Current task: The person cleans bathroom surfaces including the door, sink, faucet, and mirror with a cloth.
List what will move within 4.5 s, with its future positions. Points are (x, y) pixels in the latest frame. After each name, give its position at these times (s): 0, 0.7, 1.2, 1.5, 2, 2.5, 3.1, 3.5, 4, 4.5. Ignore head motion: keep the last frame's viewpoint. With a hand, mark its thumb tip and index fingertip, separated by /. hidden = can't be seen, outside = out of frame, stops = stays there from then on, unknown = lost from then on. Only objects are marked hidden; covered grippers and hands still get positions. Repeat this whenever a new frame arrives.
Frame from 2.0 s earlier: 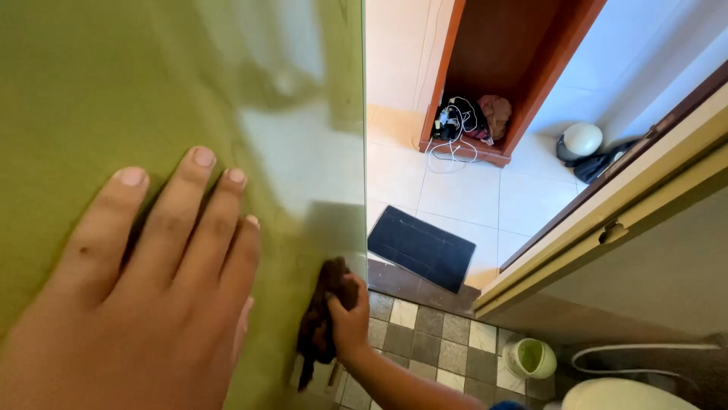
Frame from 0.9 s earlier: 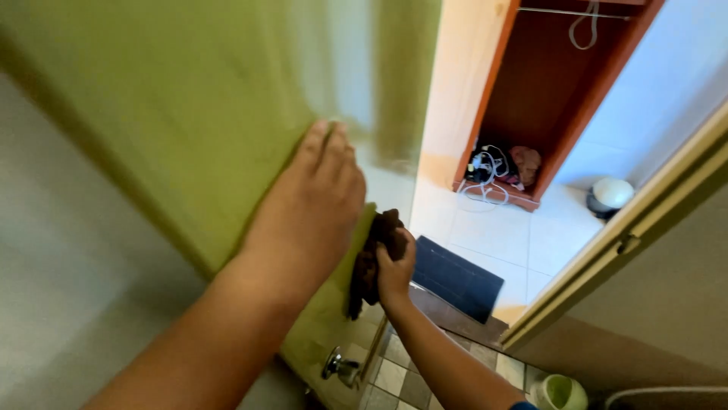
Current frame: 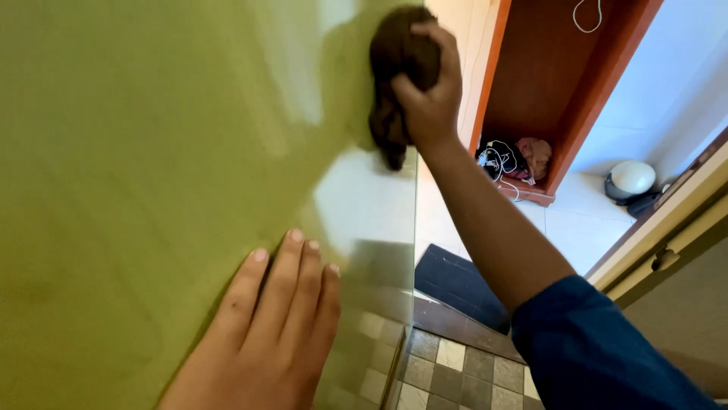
dark brown cloth: (400, 74) (387, 309) (324, 228) (357, 54) (398, 227) (341, 264) (399, 80) (379, 268) (394, 153) (409, 23)
left hand: (323, 336)/(320, 262) (292, 325)/(299, 281) (279, 352)/(279, 287) (254, 389)/(237, 304) (264, 395)/(239, 349) (237, 406)/(229, 350) (235, 394)/(216, 298) (252, 390)/(242, 292) (243, 365)/(232, 294) (223, 341)/(215, 276)
right hand: (401, 83)/(420, 37) (394, 290)/(405, 279) (327, 239)/(343, 191) outside (397, 222)/(413, 203) (319, 313)/(338, 287) (403, 59)/(423, 29) (384, 257)/(398, 236) unknown

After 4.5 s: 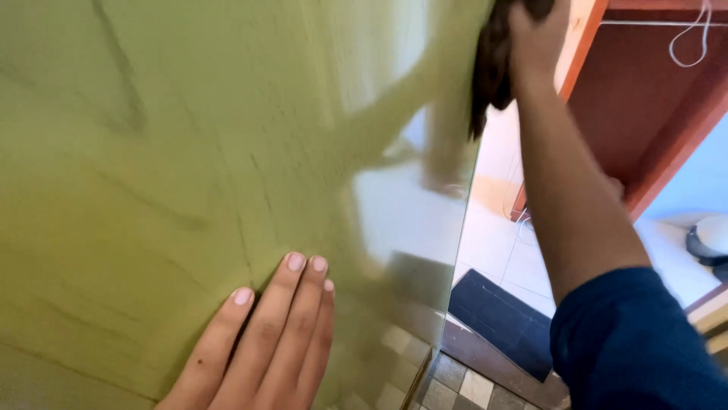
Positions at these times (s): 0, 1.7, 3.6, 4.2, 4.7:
dark brown cloth: (496, 55) hidden outside (402, 349) (366, 385)
left hand: (307, 325)/(308, 269) (264, 329)/(266, 302) (276, 350)/(274, 305) (295, 364)/(299, 302) (338, 338)/(338, 326)

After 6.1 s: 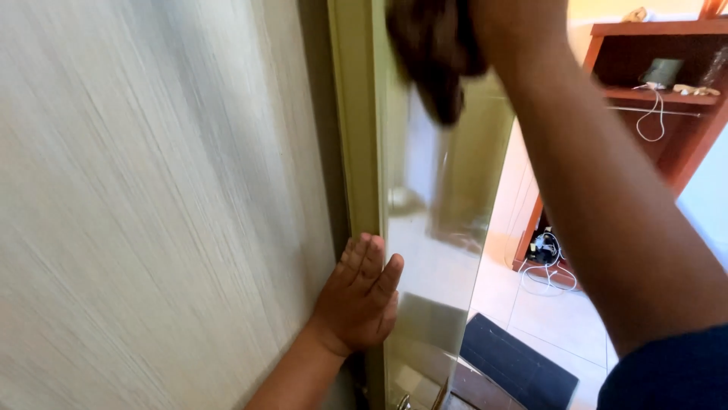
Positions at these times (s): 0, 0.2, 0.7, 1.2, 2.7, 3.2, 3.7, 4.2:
dark brown cloth: (432, 46) (443, 220) (437, 66) hidden (421, 376) (431, 325) (444, 314) (477, 254)
left hand: (391, 290)/(399, 254) (391, 279)/(398, 244) (387, 283)/(395, 248) (386, 287)/(391, 252) (410, 390)/(383, 361) (403, 382)/(384, 357) (392, 386)/(369, 368) (384, 394)/(366, 375)
right hand: (454, 54)/outside (434, 237)/(457, 209) (455, 53)/outside unknown

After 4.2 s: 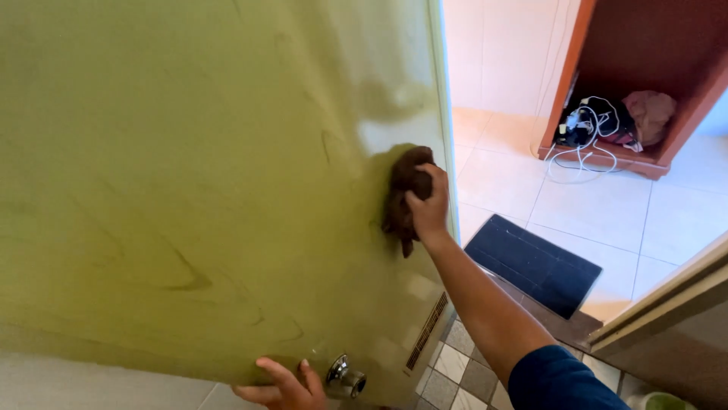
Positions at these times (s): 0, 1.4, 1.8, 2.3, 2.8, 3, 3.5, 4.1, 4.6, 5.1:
dark brown cloth: (406, 194) (408, 256) (390, 134) (433, 195) (362, 223) (382, 129) (421, 183) (417, 232) (415, 136) (425, 226)
left hand: (302, 362)/(256, 361) (296, 364)/(258, 355) (295, 367)/(260, 360) (296, 368)/(262, 360) (296, 370)/(261, 362) (298, 366)/(264, 359) (307, 364)/(283, 359) (285, 299)/(295, 261) (289, 293)/(296, 245) (294, 288)/(295, 242)
right hand: (410, 195)/(418, 172) (414, 245)/(424, 229) (398, 133)/(407, 103) (437, 181)/(449, 166) (367, 231)/(370, 206) (388, 126)/(395, 95) (427, 164)/(442, 151) (420, 218)/(432, 204) (413, 129)/(424, 101) (427, 213)/(442, 197)

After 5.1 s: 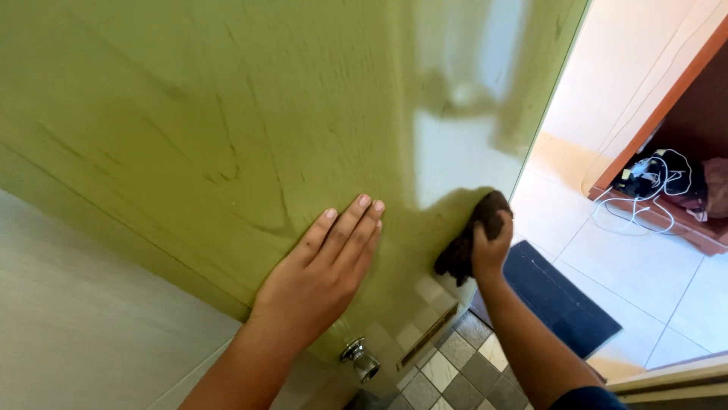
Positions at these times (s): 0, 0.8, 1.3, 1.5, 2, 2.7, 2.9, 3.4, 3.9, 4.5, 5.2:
dark brown cloth: (472, 236) (528, 130) (440, 269) (437, 246) (522, 142) (416, 265) (457, 185) (496, 199) (428, 280) (516, 168) (383, 309)
left hand: (357, 264)/(371, 217) (357, 268)/(372, 222) (354, 266)/(374, 217) (353, 266)/(373, 217) (354, 272)/(372, 225) (350, 268)/(366, 221) (347, 266)/(362, 219) (350, 264)/(364, 218) (357, 265)/(369, 219) (362, 267)/(373, 223) (364, 250)/(371, 216)
right hand: (479, 223)/(499, 211) (533, 119)/(560, 98) (440, 264)/(457, 251) (431, 245)/(451, 228) (530, 118)/(559, 96) (413, 272)/(430, 253) (455, 183)/(474, 158) (507, 172)/(529, 157) (434, 267)/(451, 253) (528, 139)/(552, 123) (382, 332)/(391, 309)

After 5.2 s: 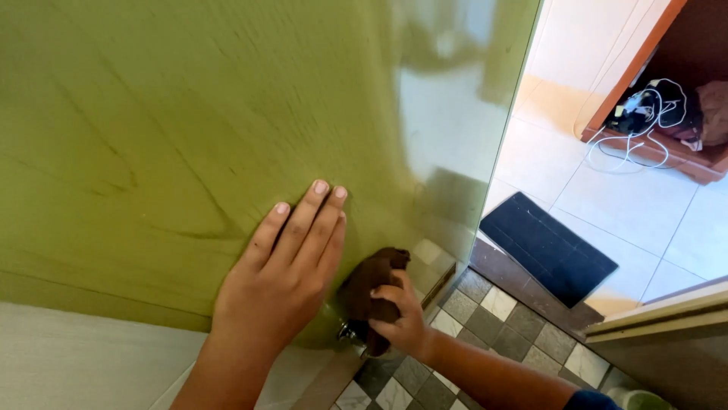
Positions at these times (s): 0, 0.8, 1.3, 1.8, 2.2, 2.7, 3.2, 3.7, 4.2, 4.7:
dark brown cloth: (371, 292) (351, 342) (367, 346) (370, 346) (357, 370) (346, 333) (346, 376) outside (340, 343) (346, 346)
left hand: (327, 247)/(331, 208) (322, 245)/(321, 219) (287, 346)/(298, 316) (312, 330)/(267, 329) (300, 330)/(258, 333) (297, 325)/(254, 330) (302, 323)/(261, 327) (306, 321)/(264, 326) (305, 318)/(266, 320) (305, 319)/(264, 319)
right hand: (373, 314)/(379, 291) (368, 383)/(348, 369) (369, 346)/(374, 319) (371, 342)/(377, 322) (368, 347)/(376, 330) (346, 358)/(343, 335) (377, 335)/(355, 341) (382, 382)/(364, 378) (335, 392)/(319, 362) (350, 397)/(333, 374)

